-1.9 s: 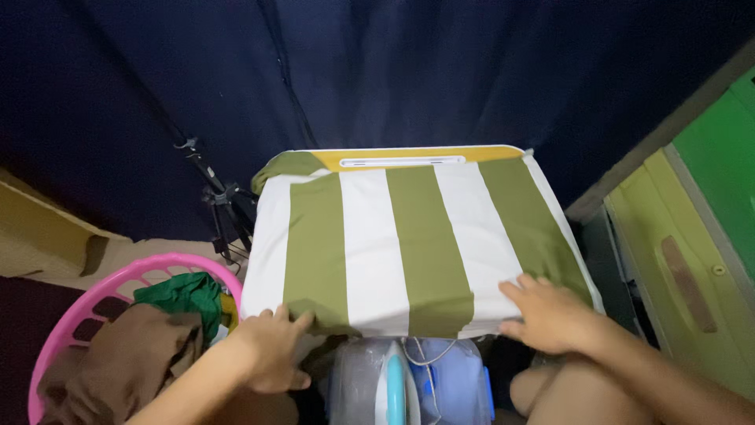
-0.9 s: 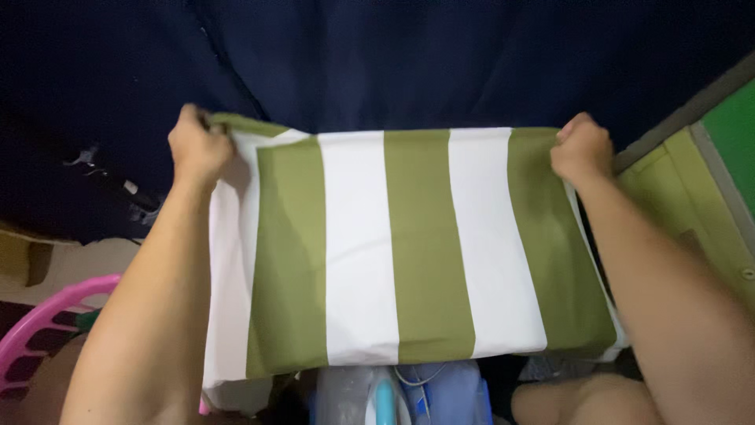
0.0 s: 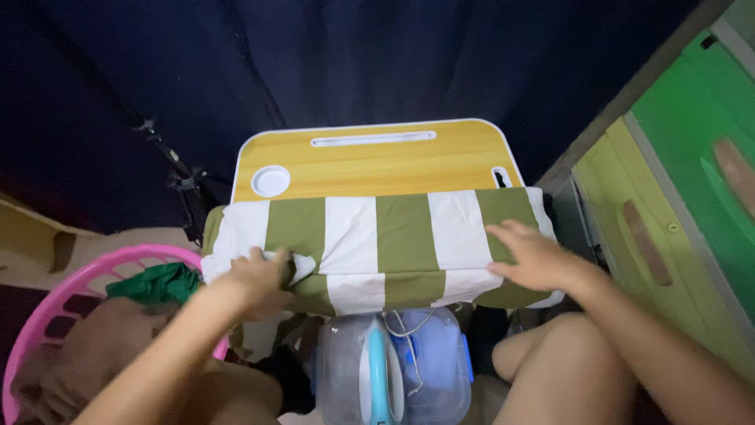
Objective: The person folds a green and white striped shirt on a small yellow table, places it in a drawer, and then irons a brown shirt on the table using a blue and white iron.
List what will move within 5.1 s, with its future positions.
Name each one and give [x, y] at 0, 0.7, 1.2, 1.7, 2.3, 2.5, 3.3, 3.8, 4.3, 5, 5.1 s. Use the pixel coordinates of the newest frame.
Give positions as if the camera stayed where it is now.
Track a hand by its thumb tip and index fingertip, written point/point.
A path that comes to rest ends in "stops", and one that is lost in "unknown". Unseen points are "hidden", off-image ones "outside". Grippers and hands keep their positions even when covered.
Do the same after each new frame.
green and white striped shirt: [383, 248] [386, 226] [391, 228] [389, 229] [392, 233] [396, 233] [410, 226] [406, 226] [386, 221] [378, 209] [377, 207]
left hand: [282, 298]/[275, 246] [274, 223]/[259, 188] [245, 239]/[235, 224] [254, 260]/[226, 227] [216, 274]/[215, 262] [215, 267]/[214, 258] [242, 226]/[218, 216] [212, 259]/[205, 251] [318, 244]/[282, 212] [334, 270]/[312, 240] [329, 290]/[322, 265]
right hand: [494, 267]/[494, 223] [489, 199]/[483, 173] [533, 203]/[524, 192] [529, 205]/[526, 193] [255, 222]/[244, 198] [246, 243]/[241, 233] [309, 201]/[324, 169] [327, 225]/[330, 185] [464, 209]/[484, 175] [450, 240]/[468, 216] [450, 288]/[463, 254]

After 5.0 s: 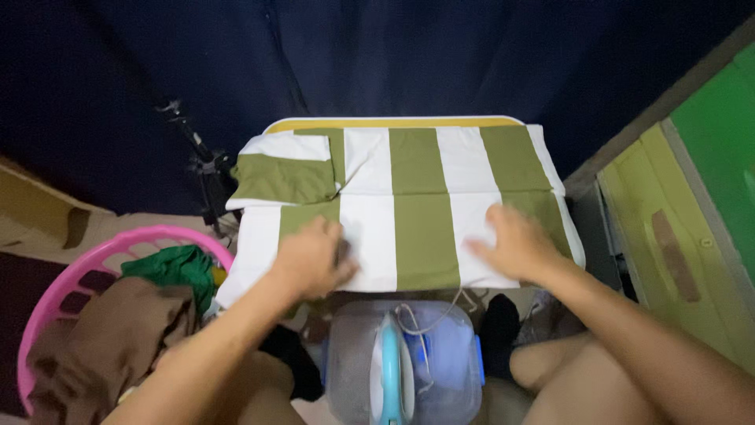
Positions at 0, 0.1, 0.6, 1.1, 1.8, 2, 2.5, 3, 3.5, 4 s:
green and white striped shirt: [401, 208] [400, 205] [402, 207] [403, 198] [401, 212] [402, 215] [392, 218] [420, 210] [430, 202] [420, 209]
left hand: [352, 266]/[331, 234] [345, 286]/[340, 260] [259, 285]/[257, 281] [207, 265]/[210, 249] [224, 156]/[226, 150] [244, 159]/[245, 156] [257, 182]/[247, 157] [249, 195]/[249, 170] [241, 232]/[240, 234] [241, 201]/[254, 213]
right hand: [472, 246]/[491, 222] [469, 294]/[484, 261] [536, 269]/[530, 262] [577, 246]/[569, 238] [566, 186]/[569, 176] [552, 198]/[556, 186] [530, 189]/[540, 157] [275, 172]/[267, 150] [270, 116]/[280, 124] [252, 184]/[261, 166]

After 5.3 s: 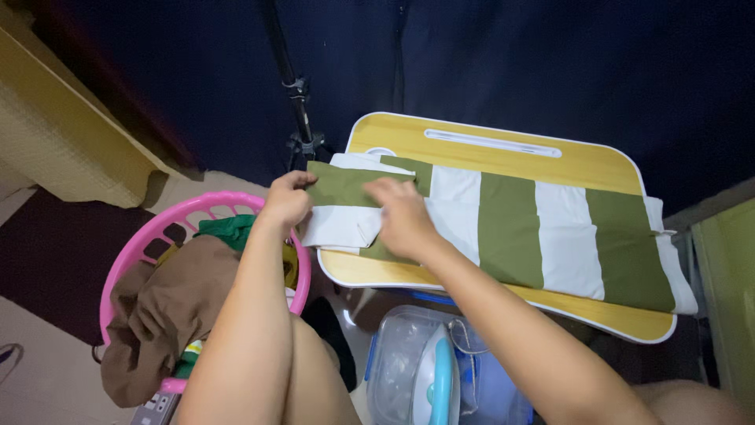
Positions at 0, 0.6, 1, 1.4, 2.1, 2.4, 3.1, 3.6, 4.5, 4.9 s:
green and white striped shirt: [495, 227] [493, 221] [478, 224] [482, 219] [447, 222] [445, 220] [460, 222] [457, 219] [518, 228] [487, 219]
left hand: [307, 206]/[315, 178] [344, 195]/[332, 165] [429, 215]/[411, 169] [497, 288]/[501, 256] [509, 236]/[503, 196] [485, 241]/[490, 190] [489, 239]/[496, 221] [495, 217]/[498, 201] [441, 213]/[434, 201] [426, 193]/[435, 213]
right hand: [388, 218]/[369, 191] [505, 246]/[493, 239] [624, 263]/[650, 261] [620, 271]/[634, 274] [523, 249]/[539, 206] [553, 237]/[566, 209] [595, 243]/[604, 248] [556, 223]/[547, 212] [591, 218]/[614, 211] [500, 219]/[505, 201]

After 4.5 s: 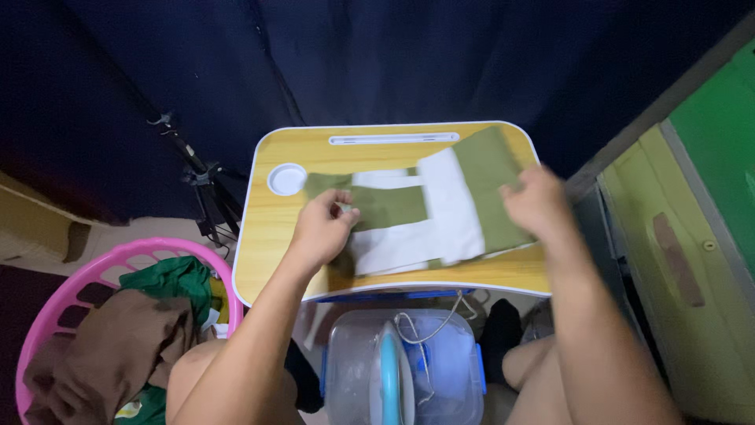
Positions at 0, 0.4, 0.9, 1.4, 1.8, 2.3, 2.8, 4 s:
green and white striped shirt: [425, 213] [386, 211] [384, 217] [405, 177] [397, 212] [426, 219] [439, 226] [439, 226]
yellow-fronted plastic drawer: [672, 257] [672, 257] [672, 257] [672, 257] [672, 257] [672, 257] [672, 257] [704, 291]
left hand: [357, 214]/[351, 203] [343, 197]/[359, 214] [344, 220]/[349, 224] [333, 212]/[323, 203] [326, 205]/[315, 190] [418, 226]/[416, 212] [624, 256]/[629, 245] [593, 269]/[600, 251]
right hand: [501, 188]/[520, 176] [403, 209]/[407, 190] [416, 215]/[432, 215] [423, 169]/[431, 140] [413, 262]/[398, 239] [519, 238]/[523, 216] [656, 278]/[644, 270] [613, 269]/[621, 262]

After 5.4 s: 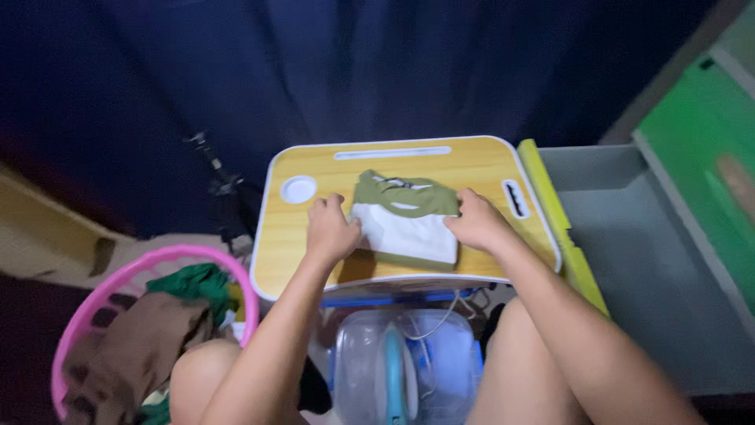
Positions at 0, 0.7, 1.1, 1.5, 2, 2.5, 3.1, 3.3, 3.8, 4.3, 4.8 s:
green and white striped shirt: [405, 220] [482, 197] [637, 240] [625, 234] [591, 240] [586, 224] stops
brown shirt: [124, 348] [124, 348] [124, 348] [124, 348] [124, 348] [124, 348] [130, 386] [103, 400] [51, 377] [340, 196] [419, 188]
left hand: [356, 220]/[340, 198] [431, 186]/[442, 188] [614, 210]/[597, 199] [602, 211]/[604, 176] [573, 206]/[584, 174] [347, 238]/[336, 207] [168, 388]/[141, 371] [175, 394]/[167, 380] [80, 294]/[75, 301] [326, 161]/[326, 165] [306, 116]/[297, 110]
right hand: [447, 221]/[460, 199] [512, 214]/[501, 197] [644, 261]/[622, 253] [598, 269]/[593, 265] [612, 277]/[618, 280] [483, 200]/[484, 184] [204, 321]/[191, 307] [200, 337]/[188, 324] [182, 315]/[156, 294] [410, 86]/[388, 101] [530, 99]/[507, 114]

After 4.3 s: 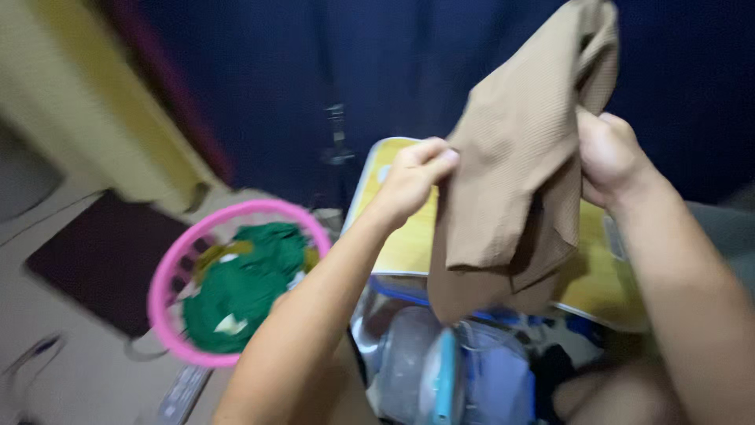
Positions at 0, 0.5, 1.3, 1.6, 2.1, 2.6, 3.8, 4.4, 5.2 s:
brown shirt: [519, 177] [556, 190] [584, 208] [574, 237] [608, 217] [542, 169] [475, 232] [477, 237] [475, 247]
left hand: [451, 153]/[447, 158] [439, 109]/[432, 103] [543, 157]/[564, 162] [570, 189]/[603, 164] [428, 147]/[432, 135] [381, 85]/[371, 76] [374, 258]/[383, 218] [363, 262]/[380, 235] [382, 177]/[380, 168]
right hand: [564, 98]/[528, 109] [671, 135]/[635, 147] [645, 128]/[608, 144] [589, 180]/[575, 153] [713, 159]/[684, 165] [732, 144]/[700, 125] [560, 304]/[559, 261] [568, 307]/[564, 273] [576, 216]/[580, 213]

